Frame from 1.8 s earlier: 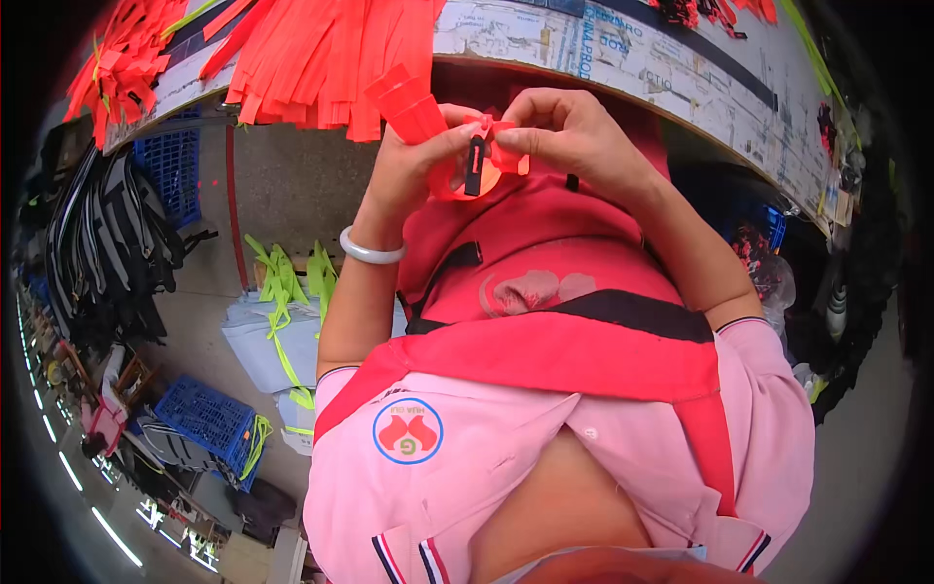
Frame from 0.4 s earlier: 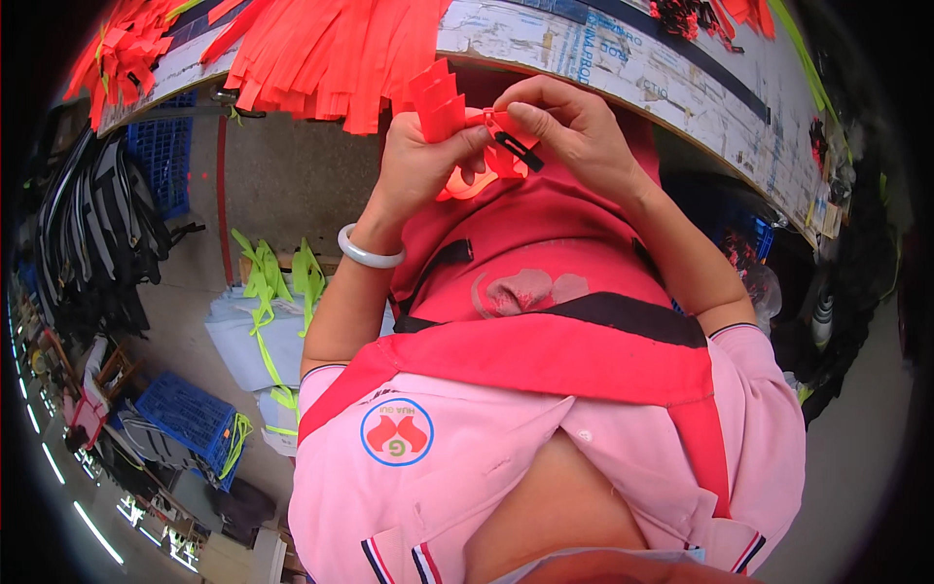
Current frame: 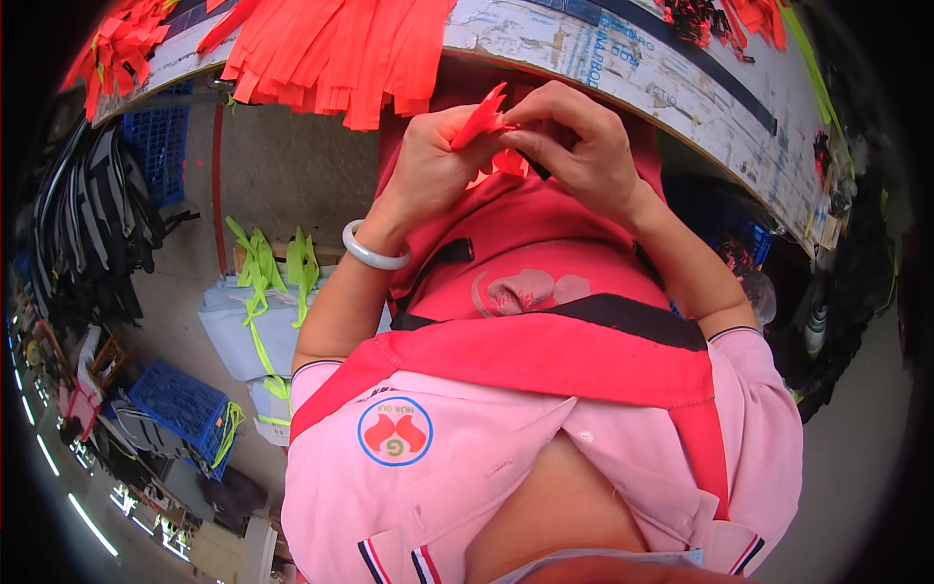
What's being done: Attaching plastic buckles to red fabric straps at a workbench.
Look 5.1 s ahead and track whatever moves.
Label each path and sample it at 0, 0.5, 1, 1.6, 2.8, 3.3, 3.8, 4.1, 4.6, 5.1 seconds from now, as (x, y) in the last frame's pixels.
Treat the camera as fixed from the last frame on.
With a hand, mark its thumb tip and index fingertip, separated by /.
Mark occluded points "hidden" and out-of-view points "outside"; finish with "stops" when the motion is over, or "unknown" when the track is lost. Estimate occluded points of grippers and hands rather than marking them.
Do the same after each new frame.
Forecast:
bunch of red fabric straps: (476, 123) (476, 113) (494, 127) (452, 114) (428, 112) (411, 112) (403, 107) (392, 144) (390, 149) (433, 113)
red fabric strap: (508, 162) (504, 152) (497, 150) (504, 158) (482, 160) (488, 159) (471, 142) (466, 39) (417, 26) (417, 26)
black plastic buckle: (539, 168) (525, 157) (518, 164) (489, 163) hidden (476, 158) (453, 202) (467, 115) outside outside
left hand: (505, 139)/(512, 133) (506, 121)/(510, 113) (509, 127)/(518, 121) (496, 124)/(496, 122) (490, 124)/(487, 112) (463, 103)/(465, 110) (455, 94)/(457, 100) (358, 71)/(375, 73) (400, 101)/(410, 103) (478, 114)/(471, 105)
right hand: (513, 139)/(513, 120) (509, 129)/(509, 114) (512, 135)/(514, 121) (507, 138)/(510, 127) (487, 100)/(498, 108) (474, 121)/(480, 122) (463, 187)/(456, 174) (468, 88)/(478, 93) outside (459, 94)/(451, 82)

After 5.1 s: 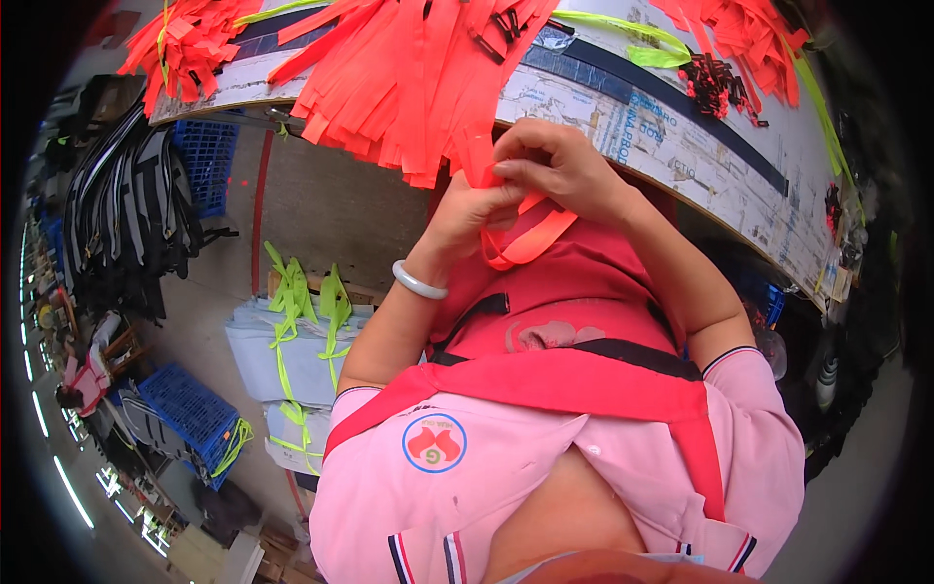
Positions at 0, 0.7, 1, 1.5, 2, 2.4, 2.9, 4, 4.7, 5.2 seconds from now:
bunch of red fabric straps: (485, 182) (475, 162) (476, 167) (482, 159) (496, 167) (502, 167) (508, 173) (489, 174) (474, 175) (473, 171)
red fabric strap: hidden (512, 172) (510, 203) (508, 210) (524, 226) (535, 221) (534, 221) (523, 227) (535, 243) (530, 242)
black plastic buckle: hidden hidden hidden (558, 201) (558, 197) (568, 214) (567, 207) (552, 220) (523, 238) (520, 235)
black plastic buckle: hidden hidden hidden (572, 219) (584, 215) (605, 233) (607, 245) (597, 237) (601, 257) (591, 254)
left hand: (523, 186)/(517, 177) (509, 149)/(517, 146) (514, 169)/(518, 168) (516, 157)/(519, 162) (536, 182)/(543, 185) (541, 179)/(550, 177) (540, 183)/(549, 181) (530, 188)/(539, 181) (519, 197)/(528, 194) (518, 196)/(526, 199)
right hand: (508, 168)/(502, 156) (538, 157)/(535, 156) (536, 177)/(537, 177) (559, 152)/(542, 155) (573, 169)/(559, 158) (581, 161)/(566, 173) (572, 176)/(557, 173) (565, 175)/(557, 175) (549, 212)/(548, 215) (545, 204)/(540, 203)

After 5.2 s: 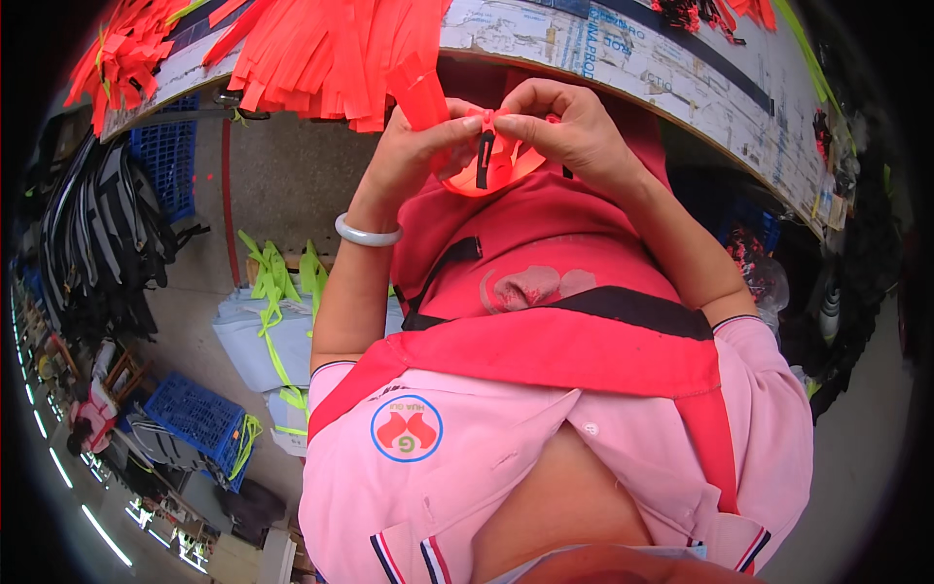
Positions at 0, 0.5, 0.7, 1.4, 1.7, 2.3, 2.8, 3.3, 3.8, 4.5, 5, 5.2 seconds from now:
bunch of red fabric straps: (422, 99) (455, 122) (454, 128) (473, 138) (447, 112) (437, 145) (436, 111) (424, 107) (437, 107) (480, 125) (441, 101) (453, 106)
red fabric strap: (499, 172) (492, 165) (492, 165) (494, 169) (489, 161) (395, 19) (413, 29) (413, 29) (413, 29) hidden hidden hidden
black plastic buckle: (483, 161) (524, 159) (523, 161) (521, 174) (514, 159) outside hidden hidden hidden hidden hidden hidden
red fabric strap: hidden hidden hidden hidden hidden hidden hidden (475, 106) (482, 139) (487, 150) (481, 160) (482, 162)
black plastic buckle: (568, 172) hidden hidden hidden hidden hidden hidden hidden hidden (546, 160) (533, 126) (557, 119)
left hand: (475, 118)/(486, 122) (496, 130)/(499, 124) (494, 132)/(495, 123) (502, 135)/(499, 140) (491, 129)/(490, 125) (490, 145)/(487, 143) (485, 112)/(476, 113) (462, 92)/(469, 84) (480, 105)/(483, 111) (469, 123)/(476, 110) (474, 104)/(478, 104) (490, 116)/(495, 104)
right hand: (506, 122)/(502, 123) (503, 128)/(501, 117) (499, 135)/(502, 115) (498, 139)/(502, 127) (500, 130)/(505, 120) outside (438, 88)/(429, 86) (480, 66)/(481, 67) (496, 104)/(503, 103) (495, 112)/(493, 129) (517, 100)/(500, 83) (545, 81)/(526, 52)

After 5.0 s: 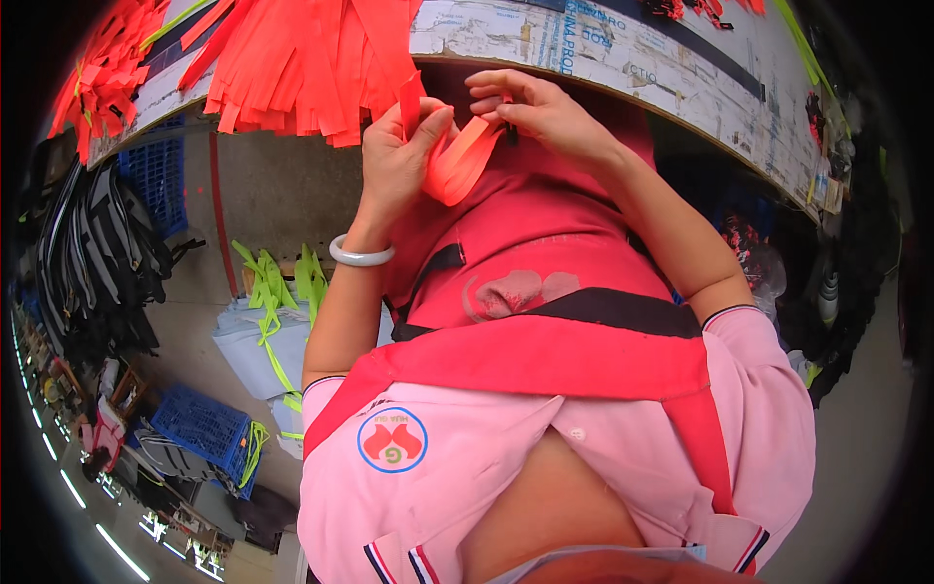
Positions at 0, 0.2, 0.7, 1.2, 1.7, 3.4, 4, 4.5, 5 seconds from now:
bunch of red fabric straps: (413, 111) (425, 116) (432, 114) (450, 127) (444, 129) (438, 123) (435, 125) (424, 120) (406, 125)
red fabric strap: (458, 168) (459, 171) (475, 171) (480, 173) (475, 174) (466, 175) (464, 176) (482, 153) (480, 178)
black plastic buckle: (511, 128) (533, 122) (514, 134) hidden hidden hidden hidden (460, 160) (463, 166)
left hand: (447, 112)/(451, 111) (464, 123)/(468, 109) (471, 114)/(479, 99) (479, 125)/(484, 115) (471, 125)/(478, 112) (469, 128)/(474, 122) (467, 134)/(474, 126) (462, 122)/(471, 114) (445, 127)/(453, 115)
right hand: (492, 103)/(474, 86) (518, 83)/(497, 53) (504, 103)/(487, 103) (500, 115)/(494, 105) (491, 131)/(480, 114) (489, 124)/(479, 114) (485, 128)/(479, 117) (471, 229)/(466, 218) (492, 108)/(479, 109)

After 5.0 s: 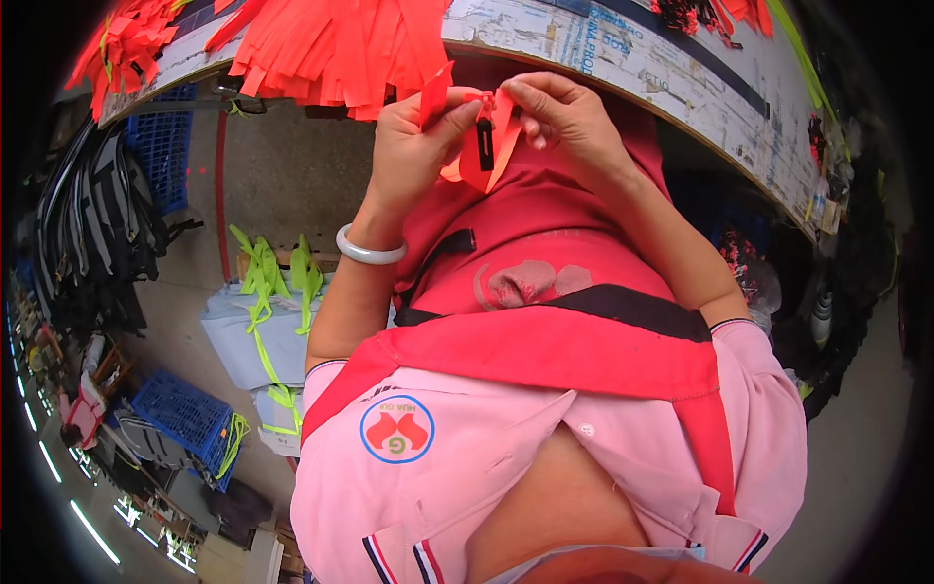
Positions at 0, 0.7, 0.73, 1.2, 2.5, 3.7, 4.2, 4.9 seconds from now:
bunch of red fabric straps: (433, 99) (436, 104) (440, 104) (418, 102) (434, 105) (461, 134) (463, 140) (478, 132)
red fabric strap: (499, 158) (478, 166) (475, 169) (493, 160) (478, 173) (482, 161) (479, 167) (492, 155)
black plastic buckle: (485, 145) (489, 147) (490, 149) (475, 152) (500, 140) (506, 161) stops
left hand: (471, 104)/(479, 96) (480, 115)/(490, 104) (480, 115)/(490, 105) (464, 108)/(476, 103) (478, 114)/(488, 113) (495, 135)/(499, 131) (491, 135)/(496, 138) (508, 130)/(510, 134)
right hand: (516, 92)/(502, 95) (498, 111)/(492, 98) (499, 111)/(493, 97) (515, 111)/(501, 116) (507, 108)/(503, 109) (498, 136)/(505, 123) (495, 139)/(499, 126) (507, 130)/(510, 121)

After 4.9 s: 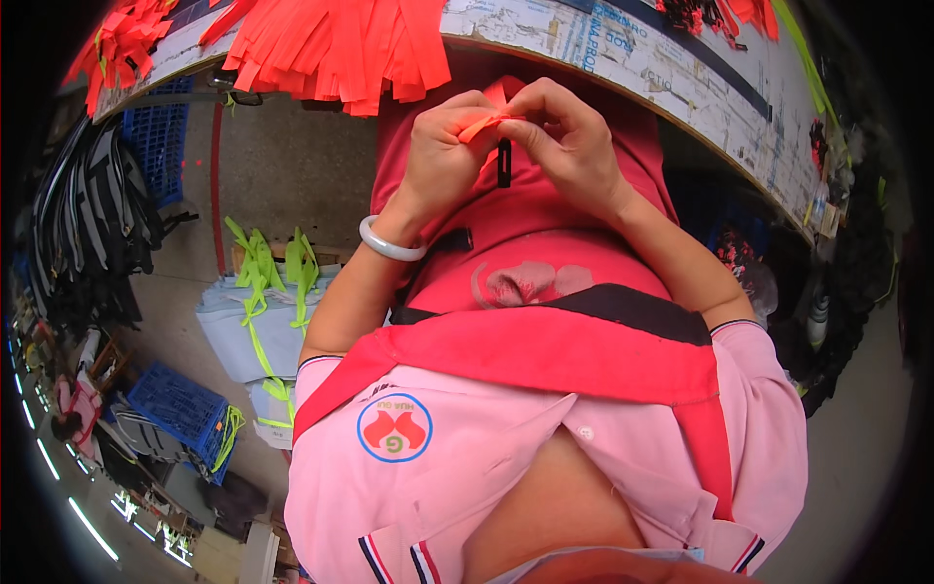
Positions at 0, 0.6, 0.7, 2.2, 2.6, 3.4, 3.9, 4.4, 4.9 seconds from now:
bunch of red fabric straps: (476, 128) (485, 101) (482, 111) (430, 104) (458, 97) (462, 33) (465, 34) stops
red fabric strap: (490, 152) (495, 145) (492, 147) (484, 149) outside outside stops
black plastic buckle: (504, 164) (518, 144) (515, 143) hidden outside outside stops
left hand: (507, 128)/(509, 131) (513, 108)/(512, 115) (510, 108)/(512, 112) (494, 95)/(493, 85) (511, 100)/(515, 99) (493, 24)/(504, 28) (498, 30)/(508, 36) stops
right hand: (506, 127)/(509, 118) (516, 110)/(520, 100) (517, 111)/(521, 99) (462, 95)/(447, 79) outside outside outside outside outside

